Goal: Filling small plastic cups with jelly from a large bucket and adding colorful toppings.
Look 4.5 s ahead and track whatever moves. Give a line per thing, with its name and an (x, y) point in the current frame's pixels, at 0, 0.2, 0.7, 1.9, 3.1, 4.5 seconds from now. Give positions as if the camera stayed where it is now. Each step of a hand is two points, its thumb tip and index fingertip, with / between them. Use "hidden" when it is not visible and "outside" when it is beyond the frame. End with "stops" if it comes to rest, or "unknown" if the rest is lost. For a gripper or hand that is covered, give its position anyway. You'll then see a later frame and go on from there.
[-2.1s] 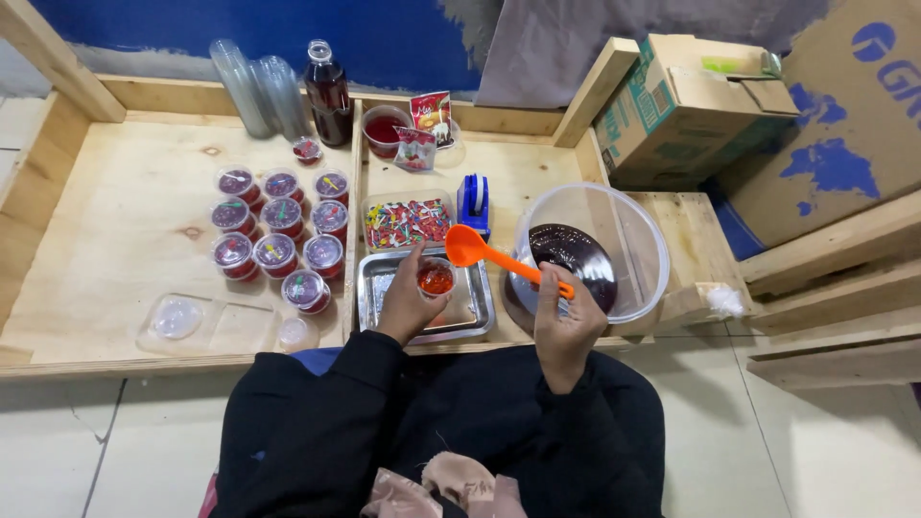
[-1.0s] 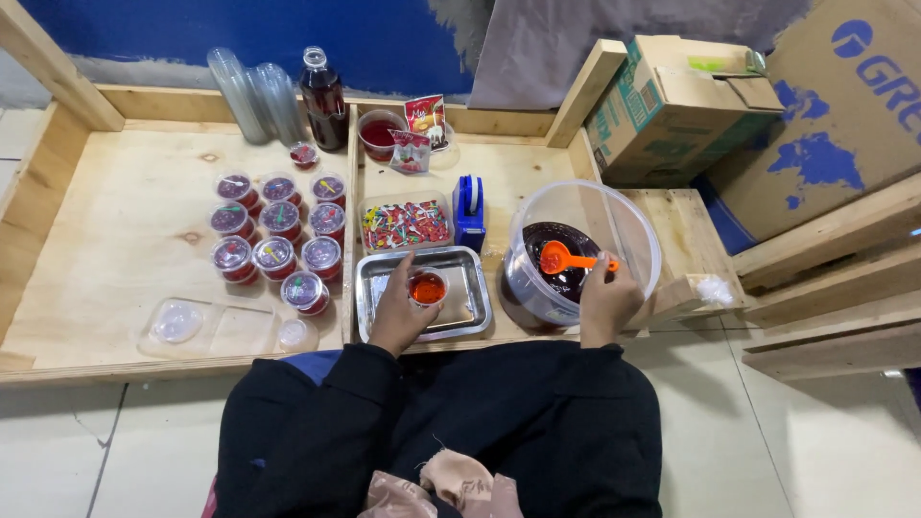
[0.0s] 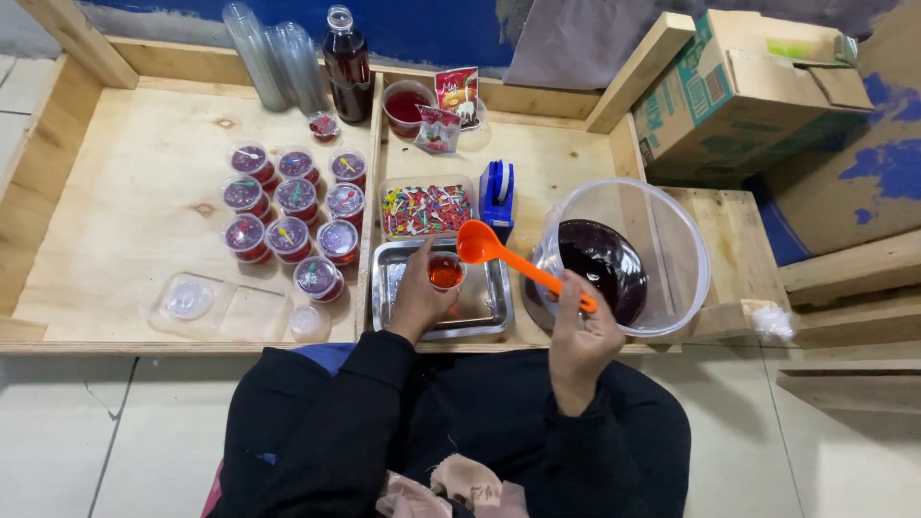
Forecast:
orange plastic ladle: (518, 262) (479, 269) (479, 290) stops
small clear cup of red jelly: (445, 272) (440, 272) (424, 279) hidden (413, 282) (413, 282)
clear round cup lid: (187, 298) (187, 298) (187, 298) (187, 298) (159, 296) (439, 266)
left hand: (459, 293)/(431, 238) (453, 290)/(427, 240) (434, 294)/(416, 260) (206, 254)/(191, 247) (86, 301)/(113, 298) (347, 224)/(339, 202)
right hand: (569, 281)/(567, 273) (505, 296)/(505, 286) (473, 309)/(472, 301) (300, 289)/(284, 277) (167, 283)/(170, 274) (451, 262)/(455, 253)

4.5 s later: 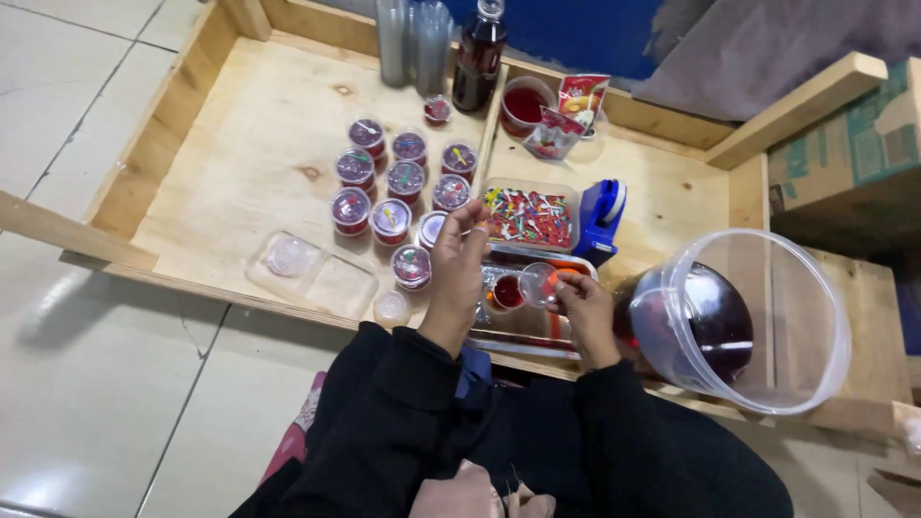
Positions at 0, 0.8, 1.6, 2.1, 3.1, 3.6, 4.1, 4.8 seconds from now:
clear round cup lid: (538, 282) (512, 295) stops
left hand: (485, 230)/(479, 205) (497, 284)/(493, 278) (496, 289)/(496, 284) (493, 289)/(494, 286) (501, 287)/(497, 290) (503, 300)/(495, 302) (505, 288)/(495, 287) (508, 300)/(497, 290)
right hand: (557, 282)/(560, 273) (531, 294)/(532, 288) (516, 305)/(527, 290) (516, 300)/(529, 286) (515, 290)/(521, 281) (512, 292)/(523, 280) (519, 304)/(529, 286) (524, 293)/(532, 285)

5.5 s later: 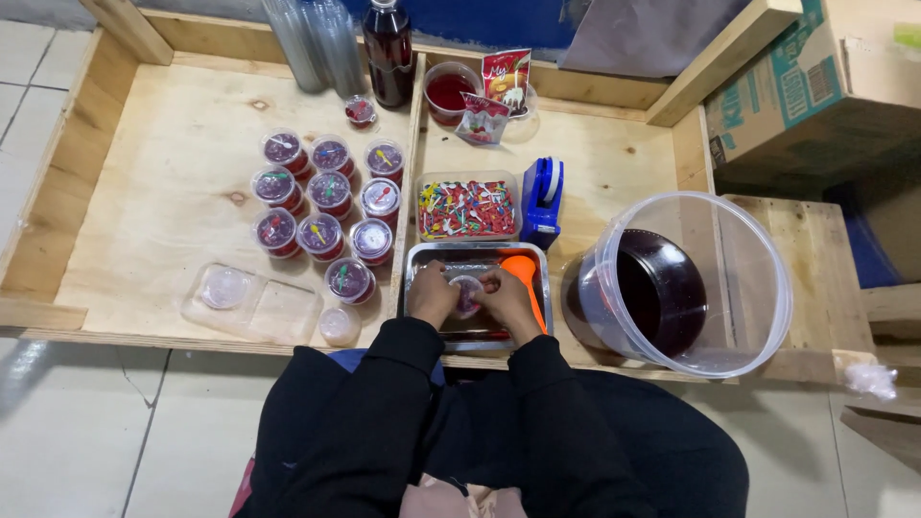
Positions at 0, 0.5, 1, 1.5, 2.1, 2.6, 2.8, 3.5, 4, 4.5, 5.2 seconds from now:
left hand: (456, 286)/(442, 274) (456, 286)/(445, 273) (471, 299)/(447, 277) (462, 284)/(448, 269) (465, 293)/(448, 274) (462, 284)/(447, 265) (463, 284)/(450, 265) (464, 295)/(447, 277) (462, 290)/(451, 271) (467, 262)/(463, 247) (474, 235)/(477, 226)
right hand: (469, 295)/(480, 282) (469, 296)/(480, 283) (473, 285)/(478, 275) (475, 299)/(483, 283) (474, 287)/(483, 275) (471, 302)/(481, 285) (472, 302)/(483, 284) (476, 287)/(482, 278) (474, 298)/(482, 284) (504, 267)/(507, 261) (483, 237)/(493, 237)

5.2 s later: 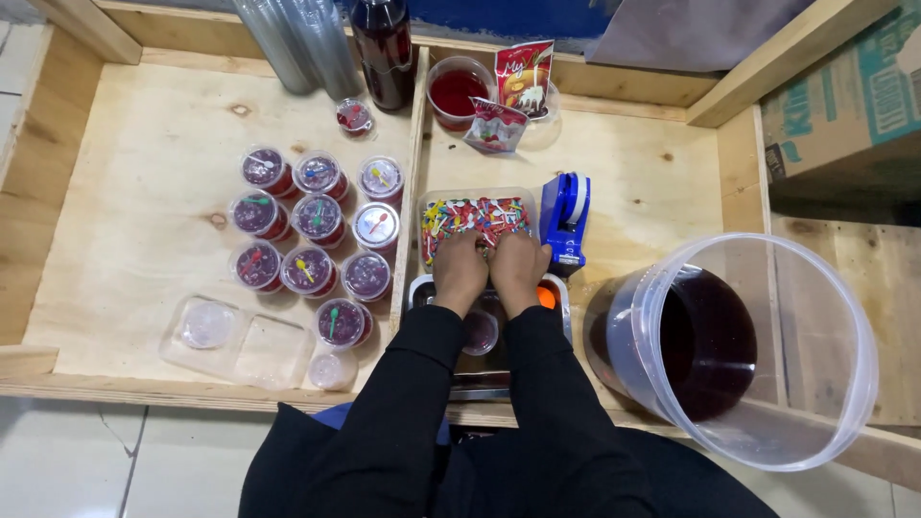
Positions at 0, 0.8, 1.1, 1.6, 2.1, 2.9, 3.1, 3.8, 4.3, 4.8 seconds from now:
tiny red plastic spoon: hidden (484, 265) (487, 297) (480, 316) (480, 313) hidden hidden hidden (480, 315) (480, 315)
left hand: (480, 253)/(483, 242) (482, 282)/(485, 278) (480, 324)/(482, 318) (467, 328)/(468, 323) (470, 324)/(468, 319) (545, 266)/(543, 262) (570, 244)/(567, 245) (589, 226)/(581, 247) (584, 275)/(583, 281) (580, 273)/(576, 264)
right hand: (490, 252)/(500, 252) (493, 292)/(494, 281) (492, 320)/(491, 309) (476, 332)/(479, 326) (485, 322)/(486, 317) (590, 246)/(593, 241) (590, 238)/(588, 239) (592, 237)/(588, 238) (577, 270)/(578, 274) (578, 268)/(573, 272)

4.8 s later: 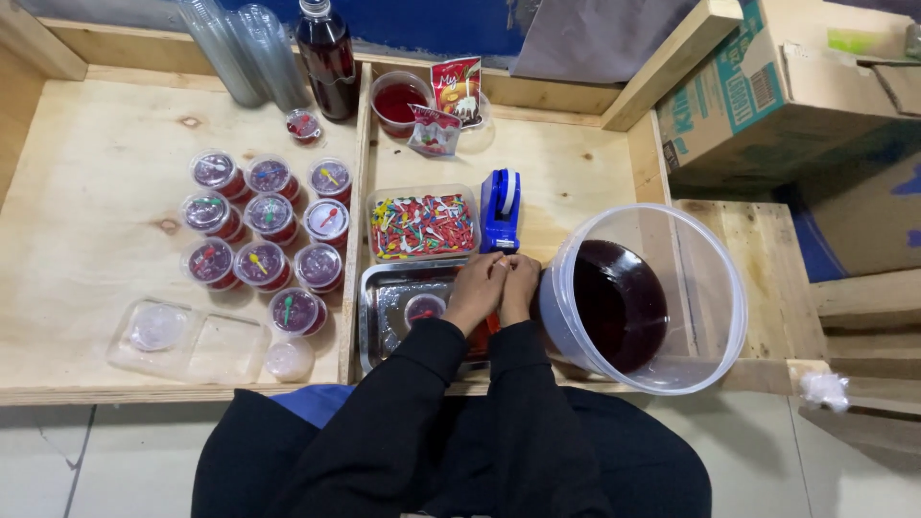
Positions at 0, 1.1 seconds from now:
piece of clear tape: (505, 260) (410, 330)
left hand: (503, 262)/(502, 256) (414, 332)/(412, 320)
right hand: (506, 261)/(503, 265) (412, 332)/(408, 329)

